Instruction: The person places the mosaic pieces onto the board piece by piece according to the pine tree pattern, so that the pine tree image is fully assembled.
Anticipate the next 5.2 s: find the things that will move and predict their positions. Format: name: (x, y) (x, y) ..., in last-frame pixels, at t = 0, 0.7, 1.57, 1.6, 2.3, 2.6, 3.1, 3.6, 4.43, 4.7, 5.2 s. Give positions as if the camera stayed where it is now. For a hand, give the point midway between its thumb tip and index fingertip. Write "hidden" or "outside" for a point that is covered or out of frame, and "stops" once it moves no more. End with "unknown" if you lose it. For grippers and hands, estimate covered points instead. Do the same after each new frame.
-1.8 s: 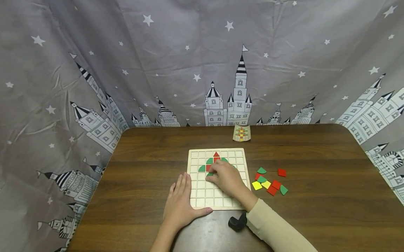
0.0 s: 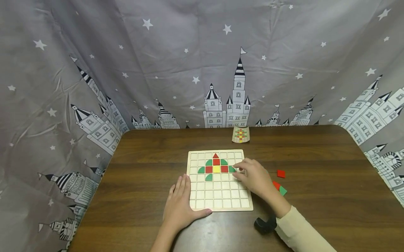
red square tile: (281, 174) (281, 174) (282, 176) (282, 175) (269, 166) (249, 165) (221, 171) (218, 174) (217, 176) stops
right hand: (225, 171) (265, 167) (271, 176) (271, 176) (257, 166) (238, 166) (210, 172) (207, 175) stops

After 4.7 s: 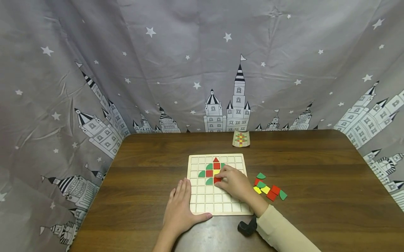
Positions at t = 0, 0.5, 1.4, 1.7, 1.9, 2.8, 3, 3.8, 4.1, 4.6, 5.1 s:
green quarter-circle tile: (261, 176) (261, 176) (261, 176) (261, 176) (261, 176) (260, 176) (264, 175) (266, 176) (266, 177) stops
right hand: (207, 180) (206, 180) (208, 185) (222, 184) (241, 182) (254, 175) (255, 174) (256, 176) stops

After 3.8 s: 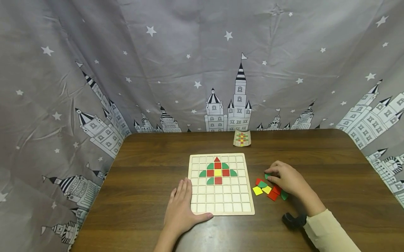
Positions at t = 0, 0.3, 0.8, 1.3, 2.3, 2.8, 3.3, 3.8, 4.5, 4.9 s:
green quarter-circle tile: (267, 176) (268, 176) (269, 178) (270, 177) (230, 176) (227, 178) stops
right hand: (258, 175) (258, 176) (258, 177) (259, 178) (219, 178) (215, 179) stops

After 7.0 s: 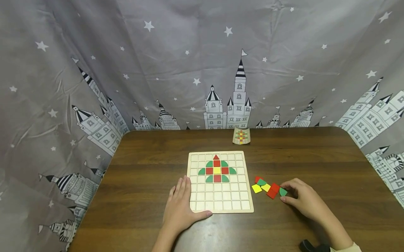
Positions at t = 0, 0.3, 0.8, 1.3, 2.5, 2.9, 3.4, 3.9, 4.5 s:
green quarter-circle tile: (283, 192) (283, 189) (272, 181) (226, 182) (202, 188) stops
right hand: (272, 192) (272, 189) (260, 181) (217, 183) (193, 187) (193, 188) (193, 190) (206, 189) (255, 184)

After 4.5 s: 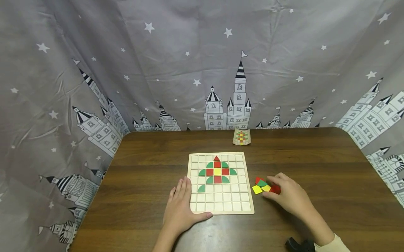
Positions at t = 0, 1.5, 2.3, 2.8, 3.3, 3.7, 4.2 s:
red square tile: (275, 189) (249, 179) (211, 186) stops
right hand: (256, 185) (239, 179) (202, 187) (201, 188) (201, 188) (201, 189) (207, 195)

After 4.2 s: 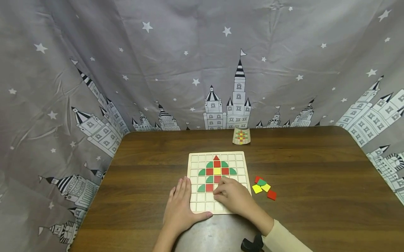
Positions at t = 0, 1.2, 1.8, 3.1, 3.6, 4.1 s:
yellow square tile: (257, 188) (257, 189) (257, 189) (223, 183) (218, 185) (218, 186)
right hand: (207, 195) (248, 189) (247, 190) (212, 185) (208, 186) (208, 187)

